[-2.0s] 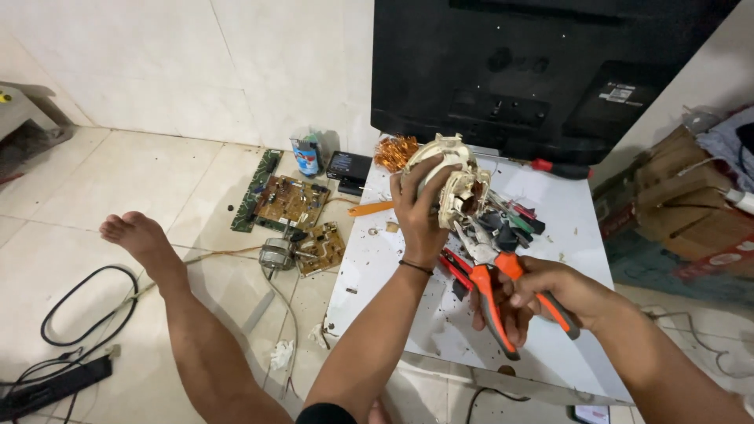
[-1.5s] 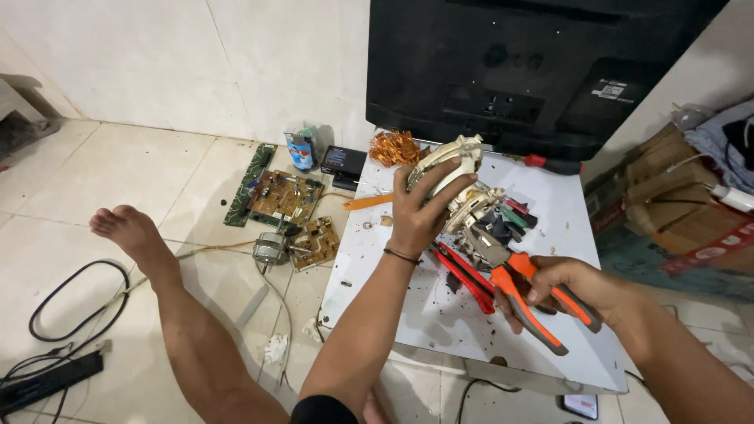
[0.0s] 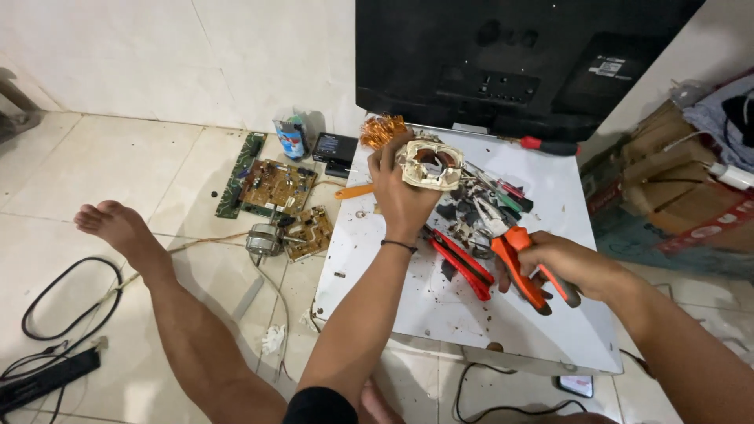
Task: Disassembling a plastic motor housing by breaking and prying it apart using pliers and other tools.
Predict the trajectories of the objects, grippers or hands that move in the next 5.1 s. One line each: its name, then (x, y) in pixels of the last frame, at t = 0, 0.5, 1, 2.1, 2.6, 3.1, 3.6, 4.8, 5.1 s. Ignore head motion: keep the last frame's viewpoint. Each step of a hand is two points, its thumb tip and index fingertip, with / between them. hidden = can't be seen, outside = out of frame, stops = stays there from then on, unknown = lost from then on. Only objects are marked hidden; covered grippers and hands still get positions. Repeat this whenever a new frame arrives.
cream plastic motor housing: (429, 163) (436, 169) (447, 174) (429, 162) (450, 176) (483, 196) (484, 200) (476, 193) (479, 194)
orange-handled pliers: (515, 247) (517, 247) (513, 246) (520, 249) (531, 253) (540, 256) (535, 266) (541, 258) (541, 265)
left hand: (451, 161)/(432, 153) (452, 171)/(449, 150) (454, 170)/(466, 160) (443, 168)/(425, 151) (454, 180)/(464, 165) (481, 199)/(495, 189) (494, 196)/(495, 182) (481, 193)/(495, 184) (484, 191)/(497, 184)
right hand: (515, 268)/(499, 262) (528, 261)/(517, 261) (535, 259)/(522, 266) (533, 271)/(509, 270) (543, 266)/(542, 266) (552, 274)/(562, 284) (548, 286)/(548, 300) (549, 283)/(554, 299) (543, 287)/(542, 296)

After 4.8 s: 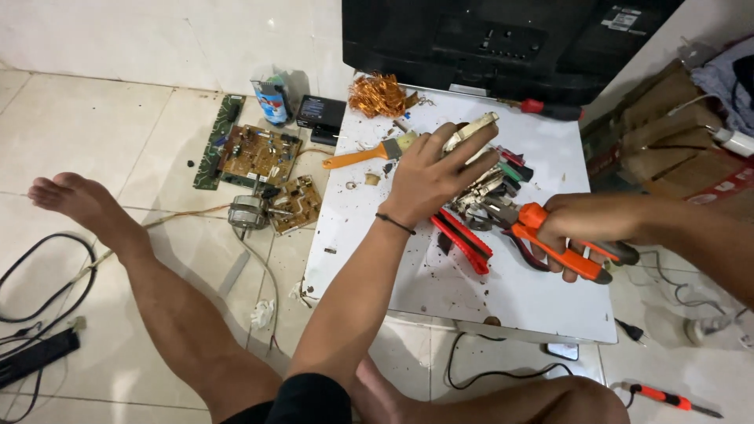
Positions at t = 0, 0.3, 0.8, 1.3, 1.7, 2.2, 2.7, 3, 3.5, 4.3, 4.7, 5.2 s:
cream plastic motor housing: (475, 157) (478, 158) (428, 128) (436, 133) (456, 146) (488, 175) (487, 176) (468, 156) (447, 140) (432, 132) (423, 128) (426, 121)
orange-handled pliers: (542, 227) (540, 234) (507, 185) (530, 202) (545, 216) (549, 229) (544, 239) (535, 214) (527, 187) (504, 167) (496, 158) (494, 151)
left hand: (480, 157)/(495, 147) (483, 155)/(499, 146) (457, 127)/(432, 108) (456, 134)/(454, 116) (466, 142)/(481, 138) (497, 178)/(509, 170) (495, 177)/(508, 171) (479, 156)/(493, 154) (475, 158)/(471, 131) (457, 136)/(434, 111) (451, 132)/(422, 110) (451, 149)/(421, 112)
right hand: (549, 253)/(552, 269) (541, 256)/(539, 266) (512, 203)/(515, 206) (528, 225)/(550, 231) (560, 236)/(559, 236) (574, 253)/(568, 270) (553, 261)/(560, 271) (554, 231)/(553, 230) (551, 204)/(555, 175) (516, 169)/(525, 148) (502, 153)/(514, 140) (498, 149)/(507, 137)

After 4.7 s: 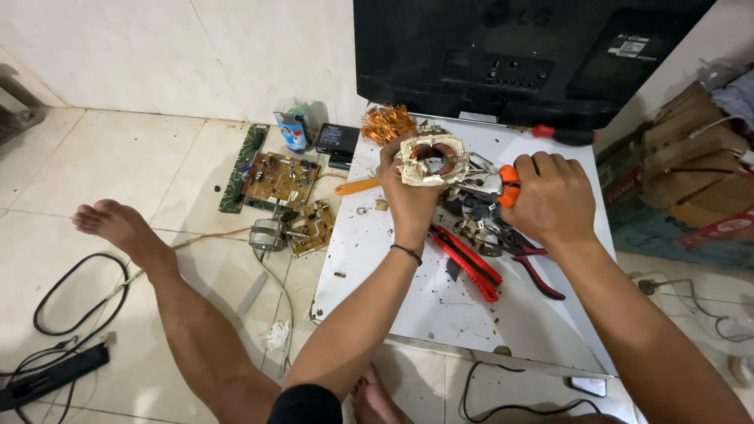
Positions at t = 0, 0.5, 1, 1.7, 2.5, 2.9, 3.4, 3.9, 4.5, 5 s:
cream plastic motor housing: (431, 159) (435, 152) (428, 147) (454, 152) (437, 152) (430, 146) (453, 164) (471, 181) (463, 169) (442, 154)
orange-handled pliers: (507, 186) (504, 179) (491, 178) (516, 181) (519, 184) (506, 210) (518, 234) (524, 246) (523, 250) (508, 216)
left hand: (459, 163)/(431, 142) (460, 179)/(431, 144) (449, 168)/(416, 139) (470, 170)/(457, 131) (447, 166)/(454, 140) (432, 156)/(448, 131) (454, 170)/(476, 156) (459, 179)/(490, 172) (452, 164)/(484, 160) (442, 166)/(439, 131)
right hand: (512, 181)/(524, 168) (508, 177)/(517, 165) (492, 181)/(502, 170) (482, 182)/(488, 169) (496, 205)/(493, 190) (502, 237)/(512, 203) (522, 257)/(542, 238) (528, 264)/(525, 260) (511, 265)/(521, 281) (500, 233)/(511, 231)

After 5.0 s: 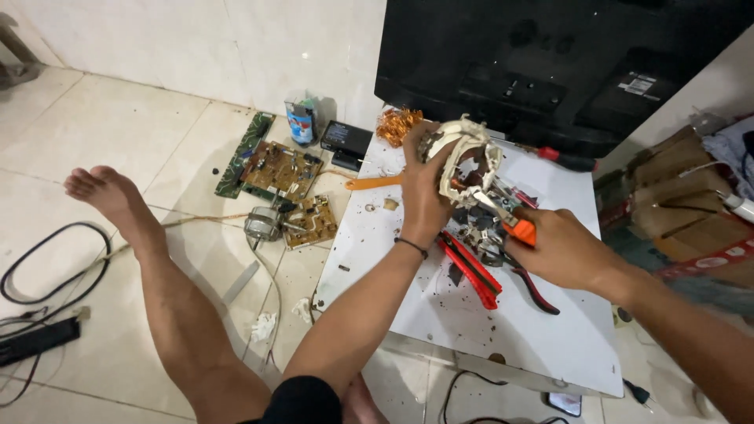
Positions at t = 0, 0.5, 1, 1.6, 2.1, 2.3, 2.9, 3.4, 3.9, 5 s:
cream plastic motor housing: (464, 161) (462, 163) (463, 171) (484, 200) (483, 185) (471, 159) (423, 134) (451, 148) (459, 163) (480, 169)
orange-handled pliers: (520, 228) (508, 208) (501, 191) (532, 200) (541, 199) (533, 209) (525, 201) (543, 196) (532, 192) (536, 205)
left hand: (462, 174)/(465, 140) (463, 180)/(457, 142) (478, 185)/(461, 155) (489, 202)/(477, 188) (486, 193)/(469, 171) (477, 189)/(459, 136) (445, 146)/(421, 115) (466, 167)/(452, 131) (467, 175)/(463, 149) (489, 198)/(470, 149)
right hand: (511, 244)/(520, 243) (509, 214)/(518, 200) (515, 194)/(520, 181) (536, 192)/(547, 188) (545, 193)/(551, 192) (540, 204)/(542, 198) (524, 210)/(527, 185) (529, 189)/(545, 162) (536, 202)/(552, 179) (522, 201)/(551, 204)

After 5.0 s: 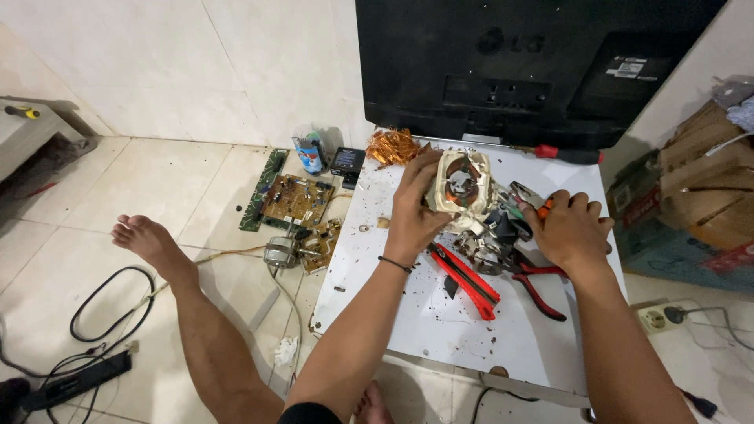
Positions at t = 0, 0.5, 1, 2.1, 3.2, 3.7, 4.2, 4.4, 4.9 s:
cream plastic motor housing: (461, 185) (469, 198) (477, 204) (475, 196) (455, 180) (412, 158) (452, 179) (459, 182) (467, 194)
orange-handled pliers: (543, 210) (568, 226) stops
left hand: (472, 213)/(451, 166) (445, 215)/(467, 181) (448, 223)/(474, 188) (458, 223)/(472, 181) (460, 202)/(443, 165) (427, 173)/(399, 148) (461, 190)/(439, 164) (462, 196)/(449, 169) (472, 216)/(457, 165)
right hand: (526, 207)/(560, 206) (487, 221)/(480, 208) (483, 223)/(481, 217) (502, 214)/(481, 206) (492, 211)/(492, 191) (463, 244)/(468, 220) (477, 219)/(487, 192) (479, 214)/(478, 192) (500, 207)/(493, 203)

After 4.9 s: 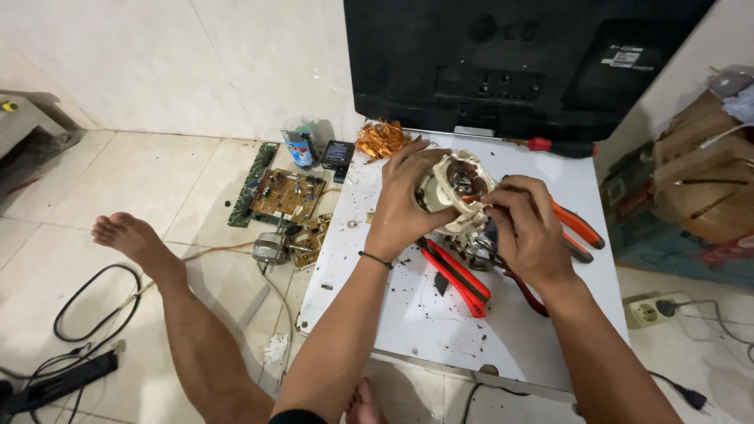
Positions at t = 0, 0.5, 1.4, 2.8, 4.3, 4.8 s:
cream plastic motor housing: (457, 188) (444, 180) stops
orange-handled pliers: (563, 223) (539, 215) (552, 242) (535, 230) (526, 236) (519, 241)
left hand: (462, 212)/(447, 159) (472, 198)/(443, 156) (462, 198)/(451, 162) (438, 185)/(460, 166) (456, 194)/(445, 163) (449, 191)/(450, 164)
right hand: (491, 202)/(483, 198) (548, 206)/(561, 177) (560, 262)/(568, 236) (561, 265)/(564, 250) (555, 275)/(535, 217) (556, 281)/(535, 209)

